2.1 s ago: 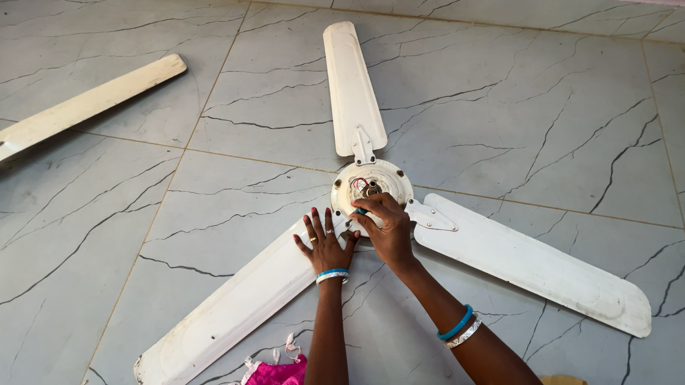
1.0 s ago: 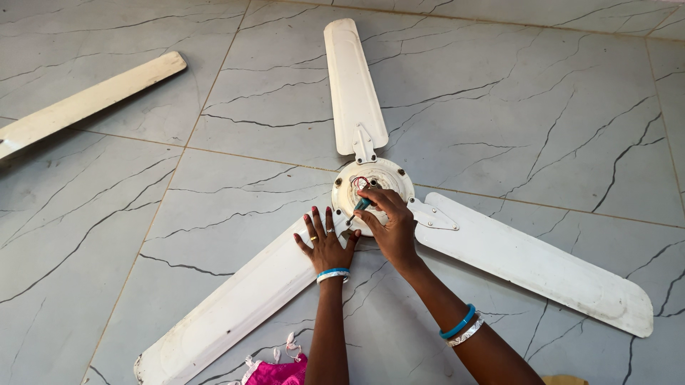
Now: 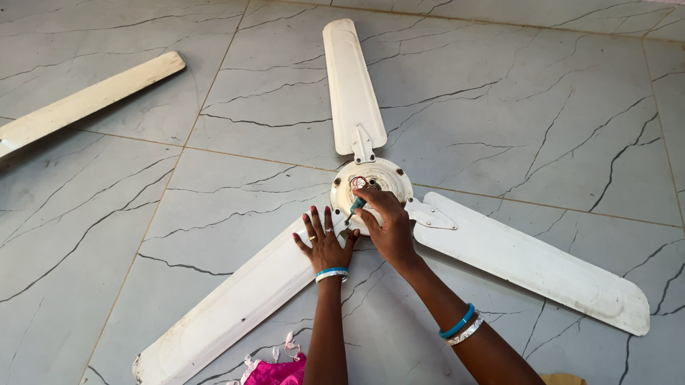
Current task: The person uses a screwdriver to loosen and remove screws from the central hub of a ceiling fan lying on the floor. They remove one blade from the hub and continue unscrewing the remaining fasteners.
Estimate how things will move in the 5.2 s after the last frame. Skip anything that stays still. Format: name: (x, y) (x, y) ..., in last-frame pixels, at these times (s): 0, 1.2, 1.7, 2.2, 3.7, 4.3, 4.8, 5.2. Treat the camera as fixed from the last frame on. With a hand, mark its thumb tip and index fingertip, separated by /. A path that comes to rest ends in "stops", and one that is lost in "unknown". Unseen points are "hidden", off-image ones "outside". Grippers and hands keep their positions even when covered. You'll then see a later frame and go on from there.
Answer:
teal-handled screwdriver: (356, 205) (353, 208) (356, 207) (355, 206) (347, 208) (351, 201) (342, 198) (341, 198)
left hand: (359, 230)/(324, 208) (358, 231)/(324, 208) (359, 232)/(324, 208) (359, 233)/(324, 209) (358, 235)/(325, 210) (365, 237)/(325, 209) (370, 247)/(325, 211) (368, 246)/(326, 212)
right hand: (356, 211)/(357, 191) (352, 211)/(350, 196) (357, 207)/(356, 191) (357, 207)/(354, 189) (338, 213)/(343, 197) (341, 205)/(348, 191) (336, 209)/(340, 183) (343, 196)/(342, 179)

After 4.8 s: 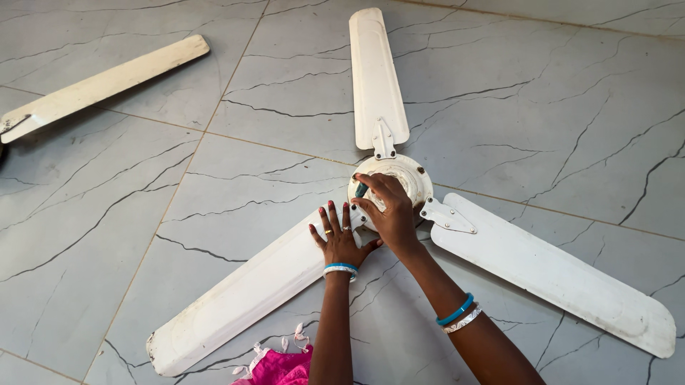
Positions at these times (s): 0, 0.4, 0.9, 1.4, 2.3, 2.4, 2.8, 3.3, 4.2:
left hand: (385, 242)/(342, 203) (383, 240)/(343, 204) (381, 246)/(344, 203) (375, 250)/(344, 205) stops
right hand: (354, 202)/(359, 176) (361, 189)/(361, 172) (350, 196)/(352, 177) (352, 195)/(355, 180) (352, 197)/(358, 175) (352, 196)/(356, 178) (353, 195)/(355, 171) (362, 191)/(357, 170) (351, 200)/(351, 178)

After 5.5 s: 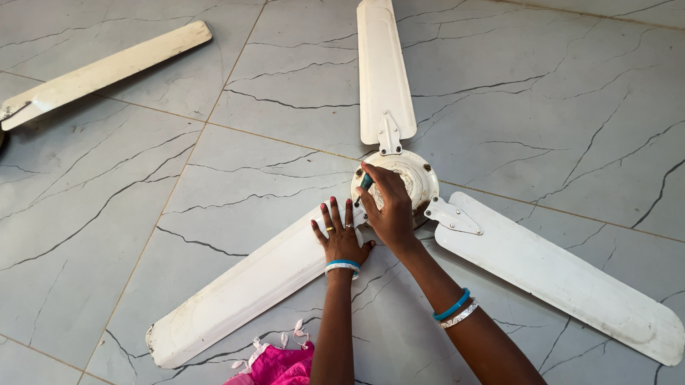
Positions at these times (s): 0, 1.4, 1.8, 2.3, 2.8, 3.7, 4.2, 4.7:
right hand: (358, 190)/(364, 165) (355, 193)/(361, 168) (364, 187)/(362, 163) (360, 185)/(355, 160) (354, 184)/(358, 161) (358, 187)/(351, 171) (357, 190)/(356, 176) (362, 188)/(361, 172)

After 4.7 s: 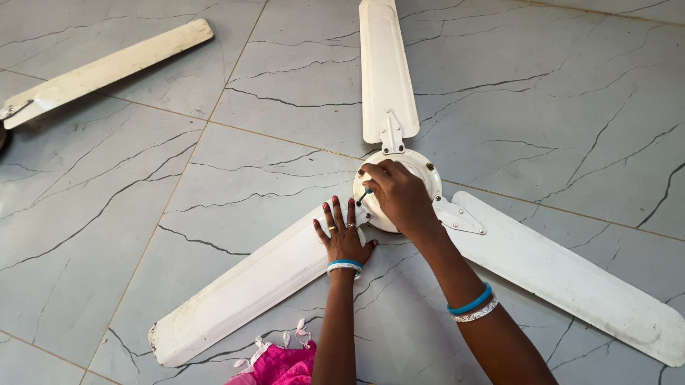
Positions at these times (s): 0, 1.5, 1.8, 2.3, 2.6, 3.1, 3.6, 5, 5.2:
teal-handled screwdriver: (367, 190) (368, 190) (394, 170) (421, 188) (416, 193) stops
right hand: (365, 186)/(364, 170) (374, 185)/(363, 174) (410, 172)/(413, 161) (436, 204)/(442, 192) (427, 214)/(432, 193) (426, 219)/(433, 195) (422, 218)/(433, 192) (391, 229)/(391, 220) (378, 224)/(380, 215)

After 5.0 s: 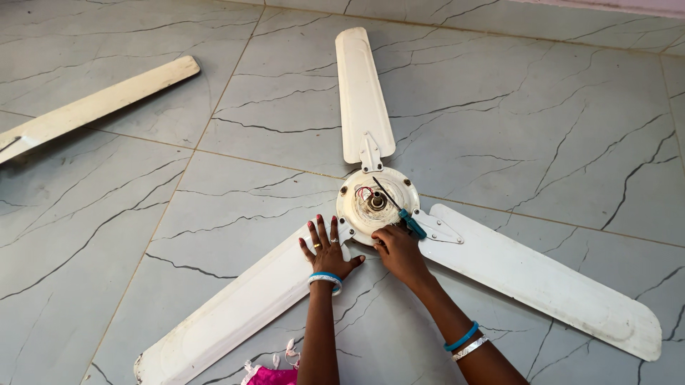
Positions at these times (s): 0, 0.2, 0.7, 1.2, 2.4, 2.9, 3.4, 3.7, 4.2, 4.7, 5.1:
right hand: (374, 246)/(375, 237) (362, 241)/(364, 233) (345, 240)/(353, 230) (347, 236)/(349, 229) (349, 237)/(349, 230) (348, 238)/(349, 230) (348, 235)/(352, 230) (347, 240)/(352, 230) (349, 236)/(353, 231) stops

